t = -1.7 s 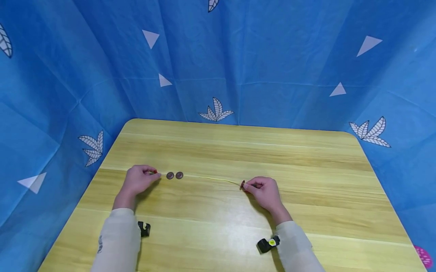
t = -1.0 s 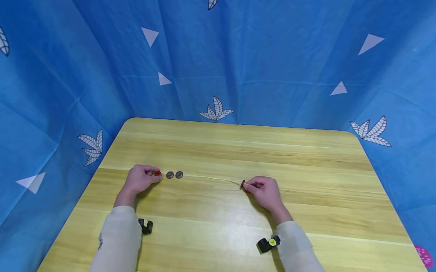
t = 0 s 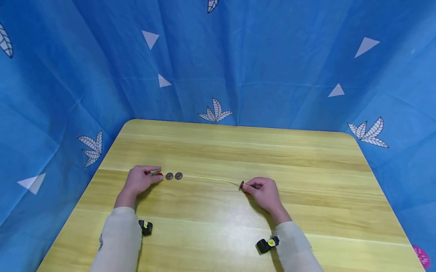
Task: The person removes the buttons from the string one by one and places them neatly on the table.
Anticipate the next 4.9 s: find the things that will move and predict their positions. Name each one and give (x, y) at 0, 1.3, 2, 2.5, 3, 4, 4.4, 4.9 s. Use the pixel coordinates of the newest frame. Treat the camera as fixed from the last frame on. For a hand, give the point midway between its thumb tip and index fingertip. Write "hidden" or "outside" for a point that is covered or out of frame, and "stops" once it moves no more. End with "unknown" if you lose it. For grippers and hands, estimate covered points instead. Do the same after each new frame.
yellow string: (215, 179) (216, 179) (227, 181) (235, 183) stops
left hand: (164, 172) (198, 160) (220, 167) (232, 174) (238, 182) (238, 185) (237, 184) (241, 184)

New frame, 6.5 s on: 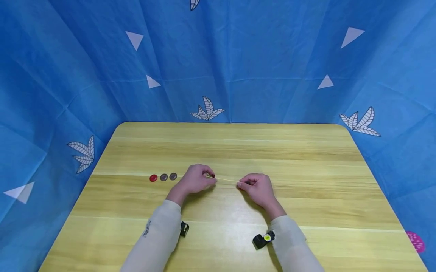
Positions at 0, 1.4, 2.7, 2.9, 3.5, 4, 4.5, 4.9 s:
dark maroon button: (213, 176) (189, 172) (171, 184) (172, 185) (172, 186) (172, 185) hidden hidden
yellow string: (226, 180) (213, 177) (208, 178) stops
left hand: (218, 179) (193, 174) (177, 186) (177, 186) (177, 187) (177, 186) (178, 181) (190, 176)

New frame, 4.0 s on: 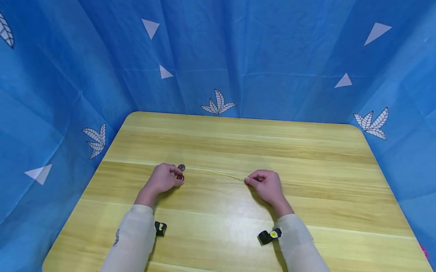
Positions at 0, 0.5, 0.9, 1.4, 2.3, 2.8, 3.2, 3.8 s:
yellow string: (217, 172) (217, 172) (218, 172) (230, 174) (243, 175) (245, 175) (245, 173) (240, 172)
left hand: (185, 179) (186, 174) (199, 169) (220, 164) (243, 175) (245, 174) (244, 173) (240, 169)

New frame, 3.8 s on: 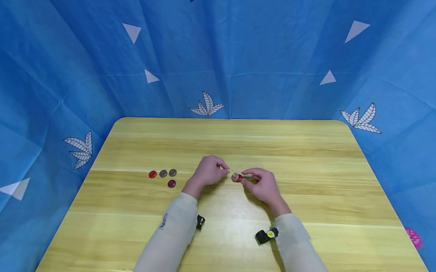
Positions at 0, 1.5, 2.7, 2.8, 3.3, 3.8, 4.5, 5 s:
pale pink button: (235, 178) (232, 177) (232, 178) (232, 177) (233, 176) (229, 175) (215, 172) (203, 171)
yellow string: (231, 174) (226, 178) (226, 174) (226, 174) (226, 175) (225, 175) (225, 176) (219, 176)
left hand: (231, 171) (222, 177) (232, 172) (235, 174) (237, 178) (233, 178) (218, 174) (207, 172)

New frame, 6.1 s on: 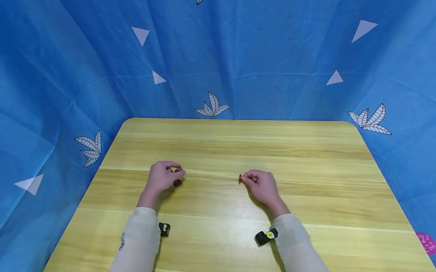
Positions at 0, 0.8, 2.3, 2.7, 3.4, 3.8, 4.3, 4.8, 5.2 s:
pale pink button: (182, 169) (168, 181) hidden hidden (167, 184) stops
yellow string: (213, 173) (218, 183) (219, 183) (218, 183) (221, 181) (232, 178) (236, 180) stops
left hand: (186, 170) (171, 180) (176, 176) (190, 167) (219, 169) (229, 172) (237, 177) (239, 179) (239, 179)

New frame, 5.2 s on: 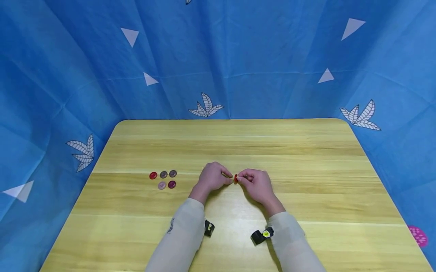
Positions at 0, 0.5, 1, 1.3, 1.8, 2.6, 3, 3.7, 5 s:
red button: (236, 179) (235, 179) (233, 178) (234, 178) (234, 176) (228, 174) (219, 172) (203, 170) (189, 170)
yellow string: (233, 179) (232, 178) (231, 178) (231, 179) (229, 176) (232, 176) (228, 176) (219, 174) (213, 174)
left hand: (234, 179) (233, 179) (230, 178) (230, 177) (237, 176) (231, 176) (223, 173) (207, 172) (193, 171)

